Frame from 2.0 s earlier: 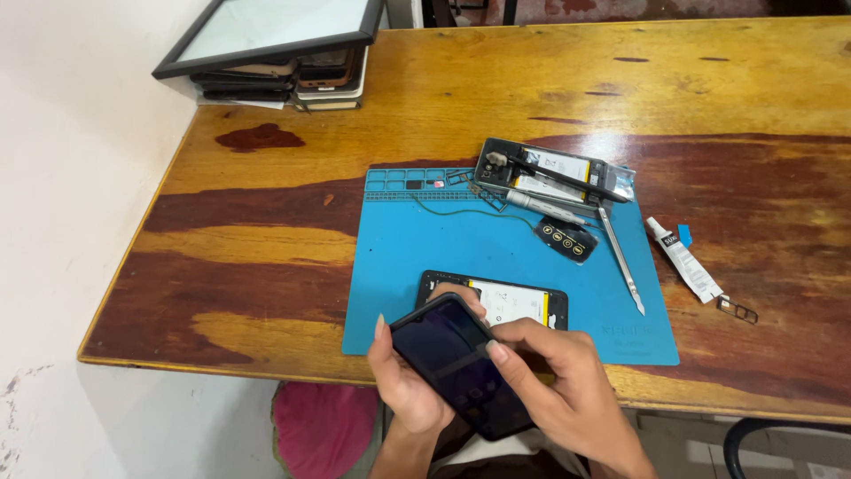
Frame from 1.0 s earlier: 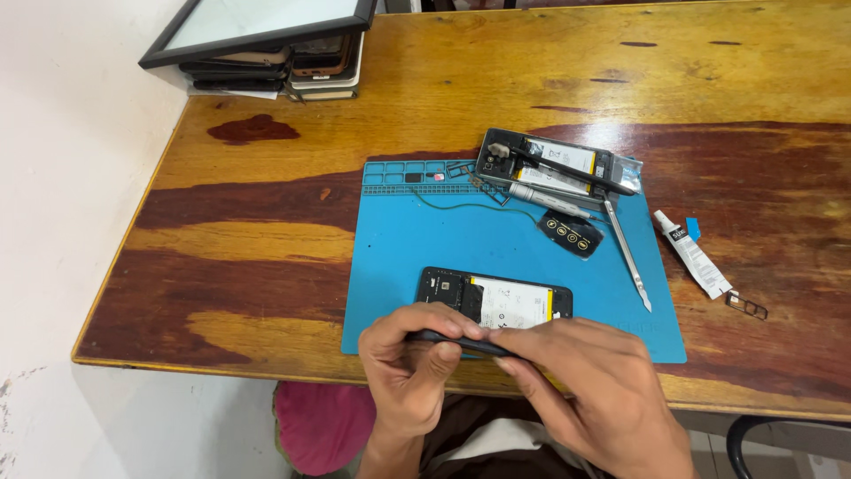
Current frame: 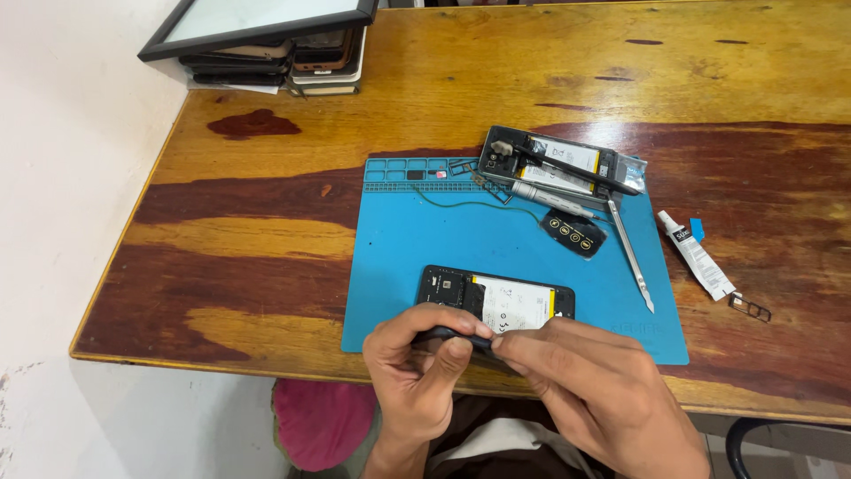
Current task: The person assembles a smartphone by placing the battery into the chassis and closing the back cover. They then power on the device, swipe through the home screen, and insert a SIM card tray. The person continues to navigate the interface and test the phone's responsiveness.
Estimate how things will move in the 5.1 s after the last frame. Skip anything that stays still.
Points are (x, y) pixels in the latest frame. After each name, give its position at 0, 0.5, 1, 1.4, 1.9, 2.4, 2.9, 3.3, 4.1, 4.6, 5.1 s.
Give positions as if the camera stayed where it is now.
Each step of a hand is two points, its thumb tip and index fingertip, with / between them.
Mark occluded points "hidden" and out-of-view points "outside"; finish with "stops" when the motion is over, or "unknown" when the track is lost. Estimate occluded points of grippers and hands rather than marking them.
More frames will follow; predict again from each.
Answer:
black touchscreen smartphone: (481, 345) (496, 349) (495, 358) (492, 350) (494, 350) (477, 359) (457, 364) (449, 367) (452, 364) (455, 366) (458, 369)
left hand: (467, 341)/(468, 325) (459, 316)/(463, 306) (460, 312)/(469, 306) (459, 296)/(471, 291) (465, 292)/(475, 285) (377, 318)/(469, 264) (344, 321)/(463, 305) (333, 330)/(444, 303) (340, 326)/(447, 298) (353, 328)/(432, 288) (356, 324)/(434, 291)
right hand: (525, 374)/(509, 337) (516, 372)/(514, 330) (520, 364)/(516, 334) (517, 347)/(513, 316) (520, 349)/(516, 318) (512, 344)/(534, 298) (491, 347)/(506, 307) (512, 324)/(497, 301) (540, 320)/(510, 301) (521, 320)/(478, 315) (536, 314)/(488, 309)

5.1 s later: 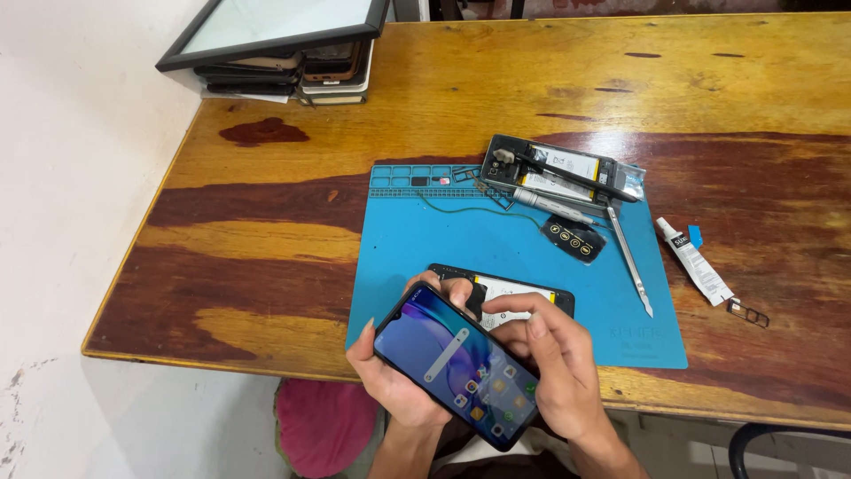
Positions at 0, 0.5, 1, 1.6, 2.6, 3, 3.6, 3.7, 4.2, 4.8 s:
left hand: (361, 321)/(437, 290) (362, 323)/(438, 291) (362, 325)/(438, 286) (364, 323)/(438, 284) (366, 306)/(448, 288) (374, 312)/(452, 289) (373, 313)/(444, 285) (373, 312)/(443, 284) (375, 312)/(452, 288) (352, 315)/(456, 295)
right hand: (535, 313)/(489, 309) (549, 316)/(497, 310) (506, 335)/(489, 318) (494, 350)/(472, 306) (487, 353)/(484, 312) (483, 350)/(480, 308) (509, 365)/(483, 313) (509, 366)/(483, 312) (511, 367)/(484, 312) (509, 326)/(509, 300)

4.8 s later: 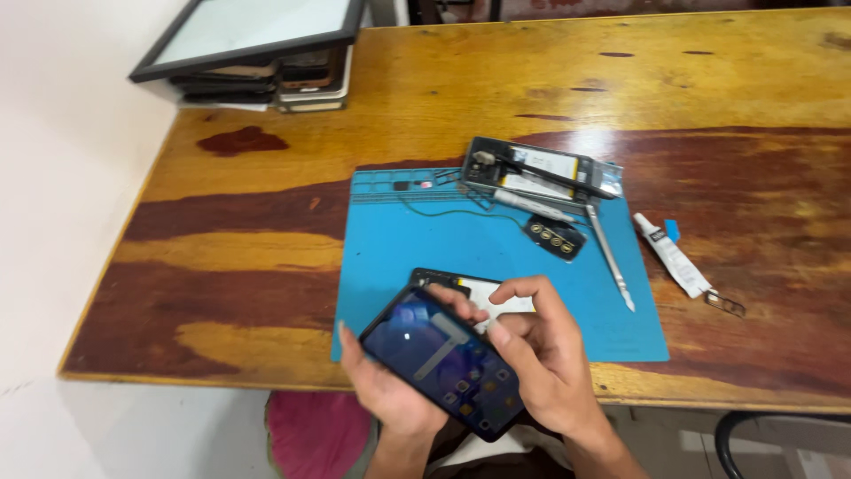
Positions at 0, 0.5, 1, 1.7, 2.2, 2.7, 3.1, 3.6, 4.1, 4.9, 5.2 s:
black touchscreen smartphone: (445, 363) (413, 350) (366, 346) (372, 346) (369, 343) (364, 344) (367, 350) (372, 346) stops
black SIM card tray: (727, 303) (727, 303) (722, 303) (667, 308) (630, 310) stops
small white SIM card: (711, 298) (711, 298) (711, 298) (711, 298) (707, 298) (703, 298) (658, 320) hidden hidden hidden hidden
left hand: (337, 324)/(440, 299) (292, 334)/(396, 304) (248, 353)/(355, 305) (254, 358)/(353, 299) (252, 352)/(348, 296) (251, 347)/(346, 294) (257, 349)/(349, 303) (261, 357)/(351, 301) (262, 352)/(348, 294) (266, 353)/(357, 296) (267, 354)/(356, 312)
right hand: (495, 327)/(493, 301) (530, 321)/(527, 296) (725, 314)/(739, 286) (737, 316)/(747, 301) (663, 324)/(662, 299) (716, 306)/(722, 290) (675, 331)/(674, 326) (664, 306)/(654, 286) (666, 294)/(660, 277) (665, 294)/(666, 284) (666, 312)/(656, 297)

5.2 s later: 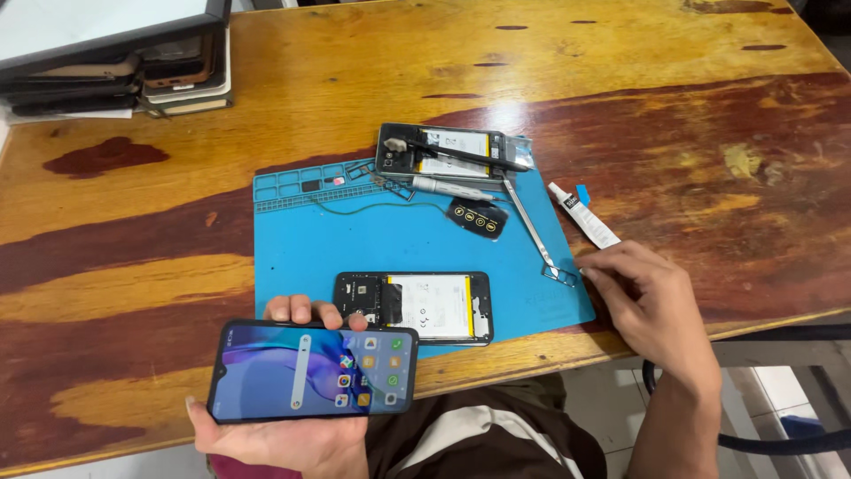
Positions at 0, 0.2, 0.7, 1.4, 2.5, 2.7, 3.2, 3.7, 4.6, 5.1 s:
black SIM card tray: (560, 275) (560, 276) (541, 287) (541, 287) (541, 287) (541, 287) (541, 287) (541, 287) (544, 289) (552, 286)
small white SIM card: hidden hidden (563, 279) (561, 283) (541, 292) (541, 293) (542, 291) (542, 289) (547, 294) (554, 292)
left hand: (182, 403)/(285, 331) (181, 400)/(286, 331) (187, 399)/(286, 312) (182, 389)/(286, 318) (180, 388)/(275, 317) (181, 386)/(272, 314) (182, 381)/(278, 302) (182, 370)/(291, 299) (191, 384)/(291, 302) (190, 389)/(289, 302)
right hand: (594, 272)/(584, 259) (591, 276)/(577, 264) (587, 287)/(571, 274) (579, 293)/(572, 268) (560, 305)/(549, 289) (571, 306)/(549, 289) (583, 309)/(550, 292) (571, 310)/(545, 291) (548, 311)/(542, 275) (547, 304)/(552, 279)

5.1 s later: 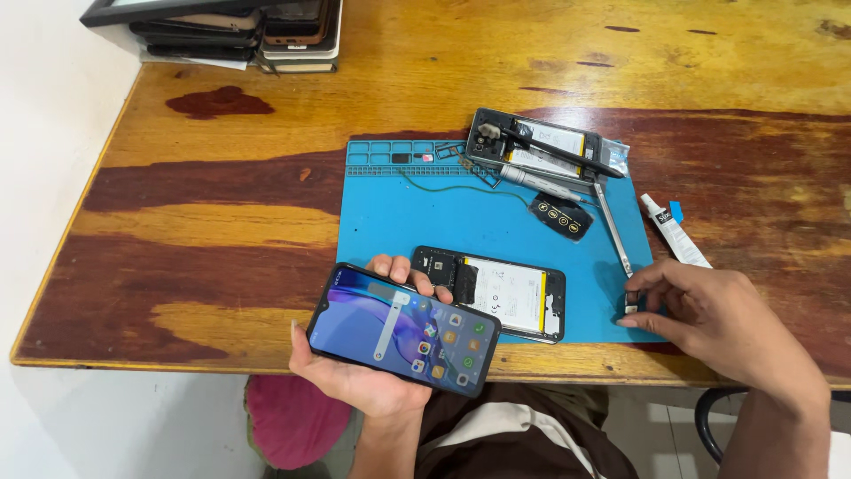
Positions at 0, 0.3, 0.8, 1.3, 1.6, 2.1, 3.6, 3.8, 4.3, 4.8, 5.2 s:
black touchscreen smartphone: (404, 331) (403, 327) (409, 326) (426, 328) (435, 327) (438, 323) (444, 337) (445, 339) (445, 339) (440, 330) (436, 335)
black SIM card tray: (632, 302) (633, 301) (634, 318) (562, 384) (557, 379) (554, 375) (554, 395) (552, 396) (551, 394) stops
left hand: (283, 328)/(380, 266) (285, 333)/(375, 268) (286, 334)/(377, 269) (301, 327)/(393, 264) (311, 327)/(402, 264) (313, 323)/(402, 261) (324, 320)/(405, 267) (326, 319)/(407, 268) (327, 319)/(407, 268) (305, 329)/(394, 256) (306, 328)/(388, 259)
right hand: (623, 320)/(632, 294) (627, 313)/(627, 288) (632, 329)/(628, 319) (556, 395)/(558, 388) (540, 392)/(545, 387) (536, 386)/(539, 382) (539, 404)/(537, 398) (539, 402)/(537, 396) (540, 403)/(538, 398) (535, 393)/(534, 389) (530, 397)/(526, 389)

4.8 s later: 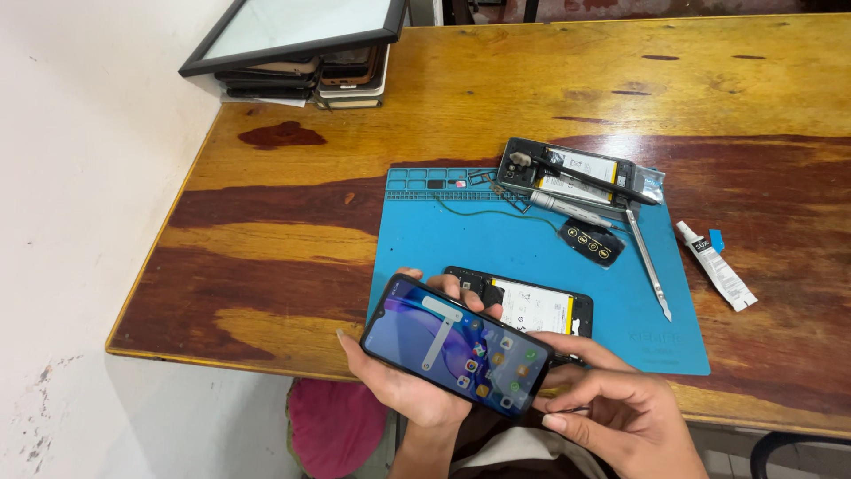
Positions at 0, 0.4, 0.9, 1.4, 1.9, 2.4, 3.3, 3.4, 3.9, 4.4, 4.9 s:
black touchscreen smartphone: (457, 346) (453, 350) (452, 350) (451, 348) (454, 351) (454, 348) (493, 342) (504, 348) (495, 362) (483, 359) (490, 358)
black SIM card tray: (569, 411) (564, 414) (563, 410) (561, 410) (564, 412) (566, 413) hidden hidden hidden hidden (607, 291)
left hand: (333, 337)/(415, 274) (334, 336)/(410, 276) (334, 337)/(408, 280) (328, 340)/(419, 282) (327, 344)/(424, 284) (328, 341)/(423, 287) (465, 312)/(460, 282) (472, 319)/(467, 288) (467, 335)/(460, 318) (449, 334)/(450, 316) (468, 324)/(460, 311)
right hand: (552, 417)/(551, 412) (547, 420)/(542, 411) (545, 418)/(544, 408) (545, 417)/(544, 407) (549, 418)/(545, 410) (549, 418)/(550, 413) (562, 362)/(571, 360) (552, 357)/(563, 354) (531, 367)/(546, 362) (606, 302)/(624, 281) (518, 382)/(508, 328)

